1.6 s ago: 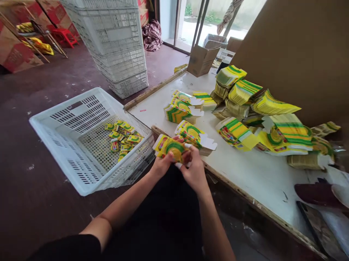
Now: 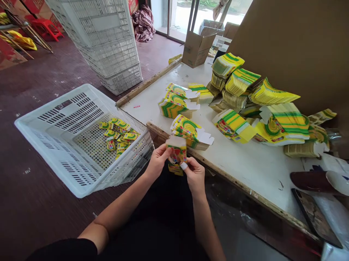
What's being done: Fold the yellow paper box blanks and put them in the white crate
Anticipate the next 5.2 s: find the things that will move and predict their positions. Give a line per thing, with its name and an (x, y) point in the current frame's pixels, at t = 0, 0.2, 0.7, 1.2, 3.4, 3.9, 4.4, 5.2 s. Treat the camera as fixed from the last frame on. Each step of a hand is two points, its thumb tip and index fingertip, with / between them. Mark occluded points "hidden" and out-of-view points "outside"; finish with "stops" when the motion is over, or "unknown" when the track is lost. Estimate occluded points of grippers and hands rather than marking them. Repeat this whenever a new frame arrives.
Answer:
yellow paper box: (177, 154) (177, 158) (182, 163) (185, 167) hidden hidden hidden hidden
yellow paper box: (189, 129) (189, 129) (189, 129) (189, 129) (186, 128) (190, 124) (192, 136) (173, 152)
left hand: (173, 150)/(176, 151) (171, 153)/(175, 149) (179, 178)/(181, 158) (180, 175)/(183, 163) unknown
right hand: (179, 163)/(178, 163) (184, 165)/(180, 164) (191, 166)/(198, 151) (186, 163)/(181, 149) (194, 138)/(193, 130) (197, 137)/(202, 128) (198, 150)/(207, 143) (171, 170)/(180, 157)

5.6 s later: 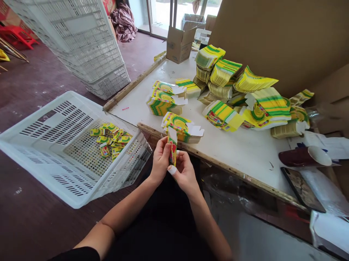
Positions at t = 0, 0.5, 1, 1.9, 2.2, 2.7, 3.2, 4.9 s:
yellow paper box: (173, 147) (177, 149) (175, 148) (186, 163) (184, 165) (176, 160) (175, 155) hidden
yellow paper box: (181, 124) (181, 124) (181, 124) (181, 124) (181, 124) (181, 124) (181, 124) (166, 146)
left hand: (171, 143)/(172, 140) (175, 146)/(174, 141) (176, 149)/(173, 150) (183, 175)/(186, 154) (179, 174)/(183, 160) (175, 165)/(176, 153) (175, 162)/(174, 149) unknown
right hand: (167, 165)/(172, 156) (184, 156)/(172, 152) (179, 157)/(177, 156) (188, 160)/(188, 145) (182, 163)/(180, 147) (179, 165)/(181, 148) (177, 162)/(174, 152) (165, 159)/(172, 151)

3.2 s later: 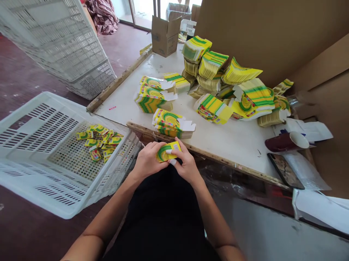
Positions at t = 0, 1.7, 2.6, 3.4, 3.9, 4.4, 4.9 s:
yellow paper box: (172, 120) (157, 144) (161, 149) (174, 159) (170, 156) (167, 156) (154, 150)
right hand: (170, 159)/(167, 148) (158, 157)/(164, 148) (165, 157)/(165, 160) (177, 155)/(162, 147) (170, 159)/(169, 145) (173, 162)/(168, 157) (163, 155)/(168, 135)

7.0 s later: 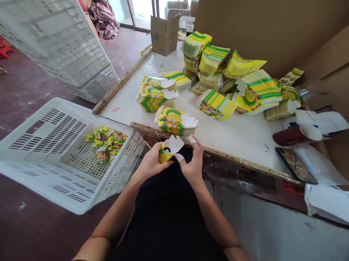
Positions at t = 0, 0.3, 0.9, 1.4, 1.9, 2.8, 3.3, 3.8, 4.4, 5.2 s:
yellow paper box: (169, 150) (172, 153) (172, 152) (169, 153) (102, 140) hidden hidden hidden hidden hidden
yellow paper box: (174, 117) (174, 117) (174, 117) (174, 117) (172, 117) (143, 147) (159, 148) (167, 164) (173, 162) (168, 155)
left hand: (173, 162)/(168, 145) (172, 163)/(171, 144) (168, 161)/(168, 146) (167, 160)/(169, 147) (117, 148)/(97, 137) (133, 149)/(148, 140) (151, 148)/(158, 146) (172, 174)/(171, 152) (169, 169)/(174, 157) (168, 163)/(167, 150)
right hand: (176, 153)/(178, 141) (172, 152)/(163, 144) (176, 156)/(171, 145) (174, 158)/(169, 155) (176, 127)/(175, 116) (151, 169)/(157, 152) (161, 158)/(164, 154) (175, 162)/(168, 161) (172, 159)/(164, 147) (169, 161)/(165, 154)

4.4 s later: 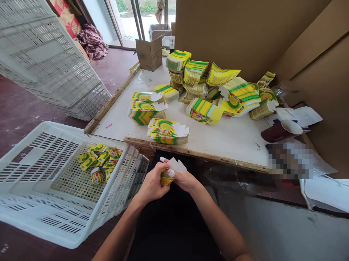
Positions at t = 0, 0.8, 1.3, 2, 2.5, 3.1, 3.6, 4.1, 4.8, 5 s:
yellow paper box: (169, 173) (164, 167) (165, 166) hidden hidden hidden hidden hidden hidden hidden
yellow paper box: (166, 128) (166, 128) (166, 128) (164, 127) (162, 126) (142, 161) (165, 163) (171, 173) (163, 168) (163, 168)
left hand: (167, 182)/(170, 168) (165, 175)/(163, 161) (164, 175)/(166, 160) (134, 168)/(130, 160) (157, 169)/(156, 160) (129, 164)/(142, 155) (149, 171)/(156, 153) (172, 180)/(171, 162) (163, 175)/(161, 163) (165, 176)/(161, 164)
right hand: (168, 171)/(159, 159) (166, 173)/(161, 166) (166, 174)/(163, 168) (173, 133)/(169, 126) (174, 133)/(169, 122) (147, 181)/(149, 165) (174, 163)/(168, 166) (168, 166)/(159, 159) (166, 173)/(160, 157) (168, 173)/(161, 169)

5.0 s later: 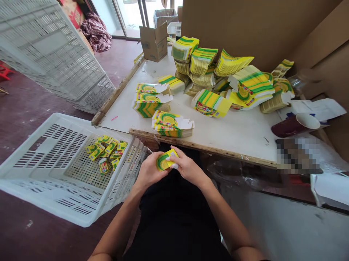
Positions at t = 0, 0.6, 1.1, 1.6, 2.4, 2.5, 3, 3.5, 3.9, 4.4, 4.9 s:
yellow paper box: (167, 159) (103, 147) hidden hidden hidden hidden hidden hidden hidden hidden hidden
yellow paper box: (171, 120) (168, 120) (163, 123) (145, 153) (168, 159) (171, 165) (171, 166) (170, 158) (164, 160) (148, 153) (107, 150)
left hand: (169, 168)/(165, 156) (121, 150)/(97, 143) (155, 157)/(152, 146) unknown
right hand: (172, 165)/(165, 161) (172, 129)/(170, 118) (174, 133)/(169, 121) (150, 169)/(152, 156) (173, 158)/(175, 140) (173, 158)/(170, 142) (168, 165)/(160, 154) (170, 159)/(172, 141) (170, 165)/(164, 160) (156, 158)/(149, 145) (173, 125)/(171, 119)

